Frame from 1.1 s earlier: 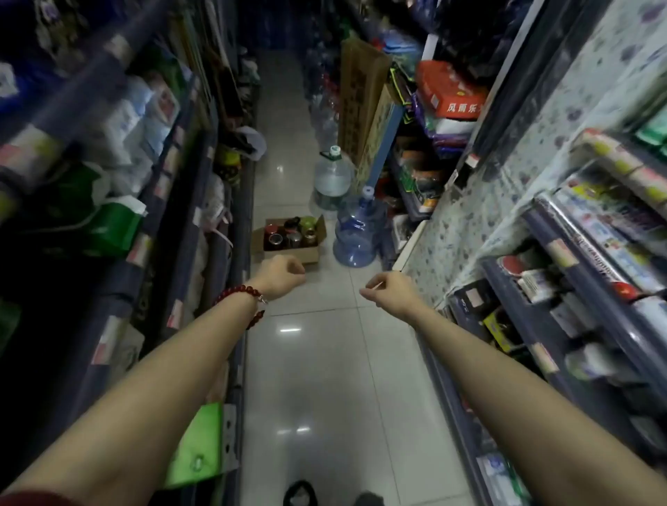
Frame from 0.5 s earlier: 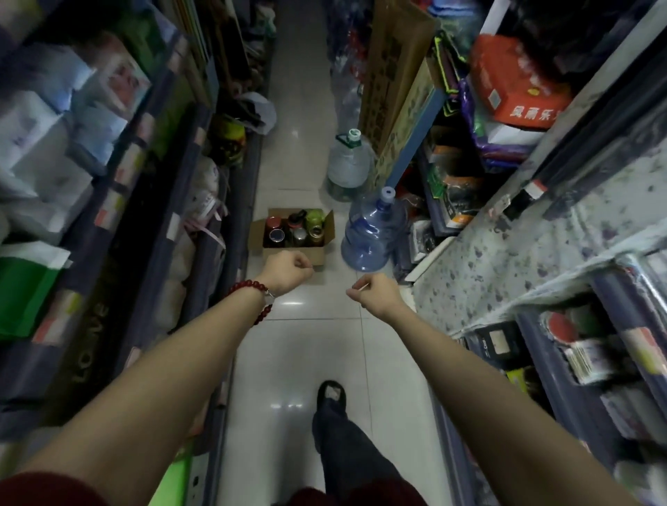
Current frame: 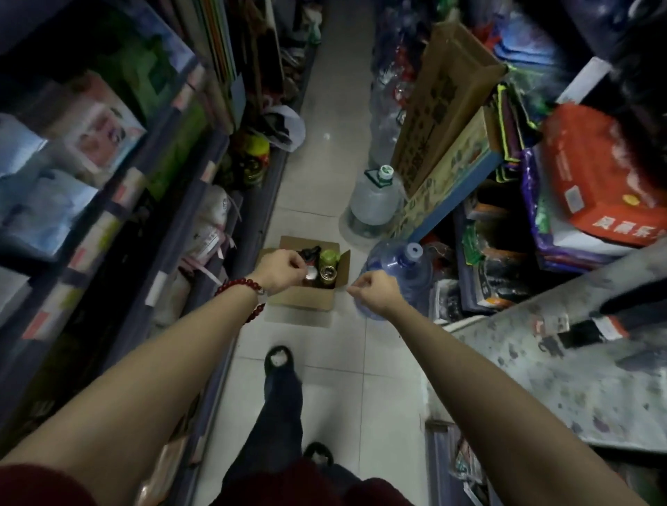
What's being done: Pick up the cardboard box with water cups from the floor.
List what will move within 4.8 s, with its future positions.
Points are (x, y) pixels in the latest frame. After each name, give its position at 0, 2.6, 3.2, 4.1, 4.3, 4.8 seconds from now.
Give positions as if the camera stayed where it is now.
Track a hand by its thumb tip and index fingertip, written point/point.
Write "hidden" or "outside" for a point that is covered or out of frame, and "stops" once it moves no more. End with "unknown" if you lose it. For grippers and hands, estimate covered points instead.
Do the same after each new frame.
open cardboard box: (308, 275) (306, 269) (305, 269) (321, 225) (323, 214) (346, 250)
left hand: (308, 269)/(307, 272) (265, 260)/(257, 265) (270, 251)/(265, 261) (281, 193)/(275, 207) (284, 175)/(276, 192) (330, 188)/(313, 201)
right hand: (347, 287)/(353, 290) (345, 261)/(349, 261) (343, 264)/(346, 267) (365, 227)/(370, 234) (375, 220)/(379, 227) (407, 284)/(407, 298)

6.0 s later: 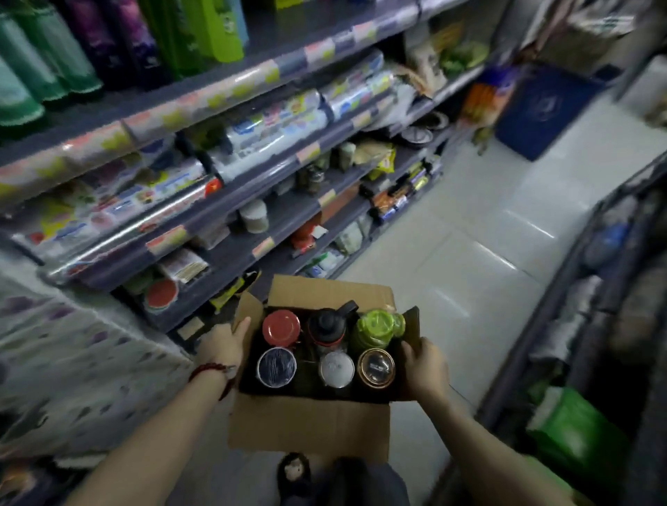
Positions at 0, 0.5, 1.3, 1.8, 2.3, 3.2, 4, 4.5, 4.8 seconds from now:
open cardboard box: (323, 367) (404, 317) (393, 249) (376, 256) (375, 305) (350, 407) (327, 448) stops
red thermos with black label: (282, 329) (282, 329) (282, 329) (282, 329) (282, 329) (282, 329) (282, 329) (282, 329) (352, 478)
gold thermos: (375, 368) (375, 368) (375, 368) (375, 368) (375, 368) (375, 368) (375, 368) (375, 368) (355, 427)
left hand: (246, 317)/(238, 344) (356, 255)/(346, 278) (346, 206)/(347, 229) (341, 263)/(353, 282) (380, 359)/(402, 359) (392, 482)/(406, 479) (351, 505)/(363, 501) outside (333, 491)/outside
right hand: (404, 342)/(411, 351) (494, 289)/(497, 298) (449, 194)/(454, 200) (392, 179)/(395, 182) (356, 230)/(353, 229) (300, 371)/(299, 364) (289, 426)/(291, 417) (295, 427)/(277, 429) (312, 435)/(295, 436)

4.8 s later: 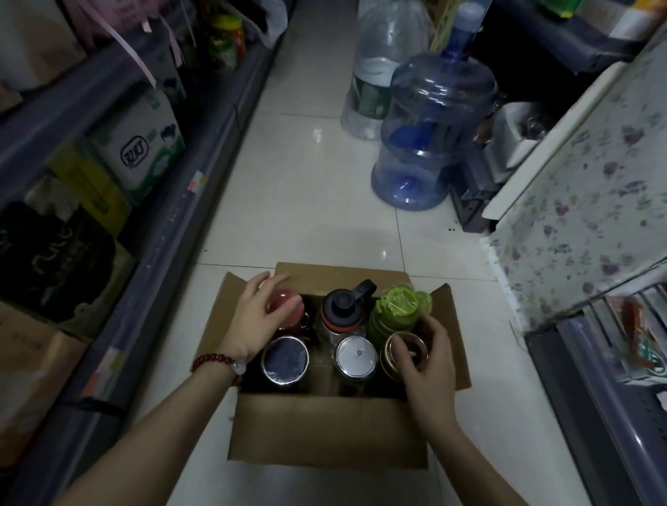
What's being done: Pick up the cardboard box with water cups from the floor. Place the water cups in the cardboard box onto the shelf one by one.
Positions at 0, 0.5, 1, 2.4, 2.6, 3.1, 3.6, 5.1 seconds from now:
red thermos with black label: (286, 311) (281, 326) (282, 323) hidden hidden hidden hidden hidden
left hand: (298, 300)/(293, 277) (314, 328)/(295, 283) (306, 321)/(276, 288) unknown
right hand: (395, 340)/(418, 312) (378, 359)/(410, 329) (381, 362)/(410, 328) unknown

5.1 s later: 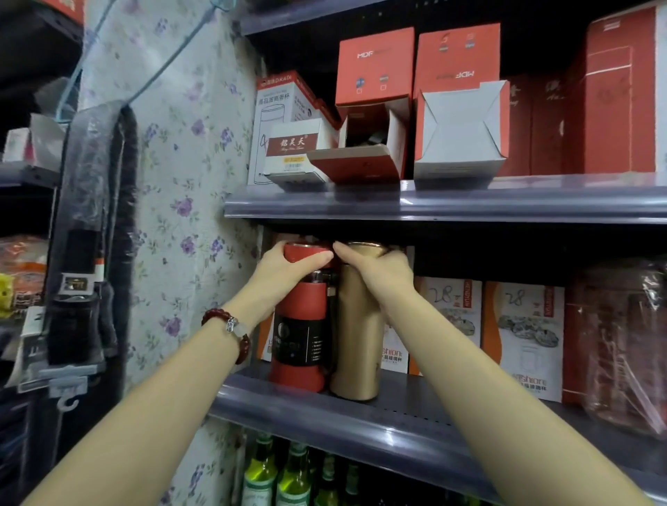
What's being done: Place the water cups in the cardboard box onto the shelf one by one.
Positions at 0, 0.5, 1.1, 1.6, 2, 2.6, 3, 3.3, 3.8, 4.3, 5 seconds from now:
gold thermos: (359, 321) (357, 320) (362, 308) stops
left hand: (334, 257)/(316, 246) (319, 310)/(294, 272) (262, 382)/(264, 361) outside unknown
right hand: (328, 239)/(357, 256) (327, 325)/(381, 298) (333, 386)/(342, 351) outside unknown

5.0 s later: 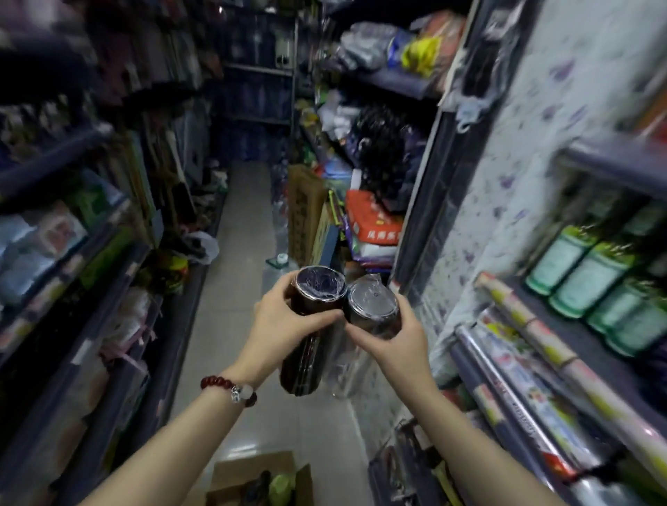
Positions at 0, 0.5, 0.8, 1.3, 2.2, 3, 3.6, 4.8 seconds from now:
dark navy thermos: (311, 332) (509, 216) outside hidden outside outside stops
clear glass bottle with silver lid: (362, 334) (579, 254) outside hidden outside outside stops
left hand: (343, 317)/(322, 275) (558, 178)/(551, 150) outside unknown
right hand: (344, 329)/(368, 294) (575, 205)/(602, 187) outside unknown

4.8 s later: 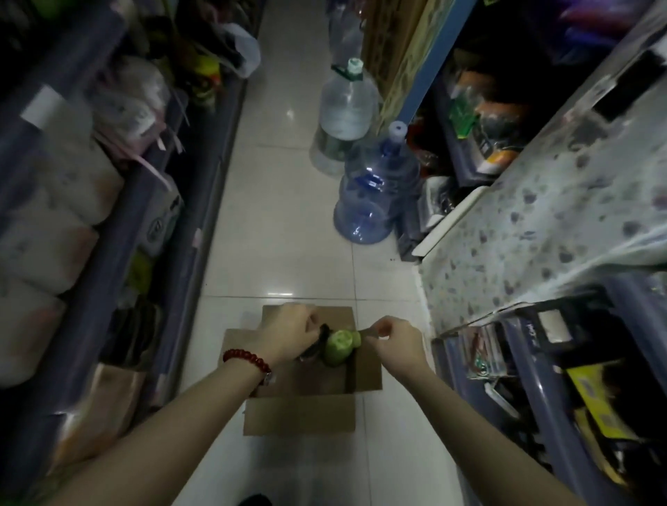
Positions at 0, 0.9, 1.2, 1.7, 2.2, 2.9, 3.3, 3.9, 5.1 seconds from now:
clear sports bottle with black and orange lid: (316, 342) (307, 344) (311, 343) (338, 308) outside hidden hidden hidden hidden
green plastic bottle: (340, 346) (336, 346) (339, 347) (387, 324) hidden hidden hidden hidden hidden
left hand: (317, 326)/(317, 321) (320, 360)/(298, 322) (324, 349)/(310, 324) (366, 305)/(342, 266) unknown
right hand: (369, 336)/(371, 331) (324, 355)/(353, 321) (328, 348)/(356, 323) (370, 313)/(406, 284) unknown

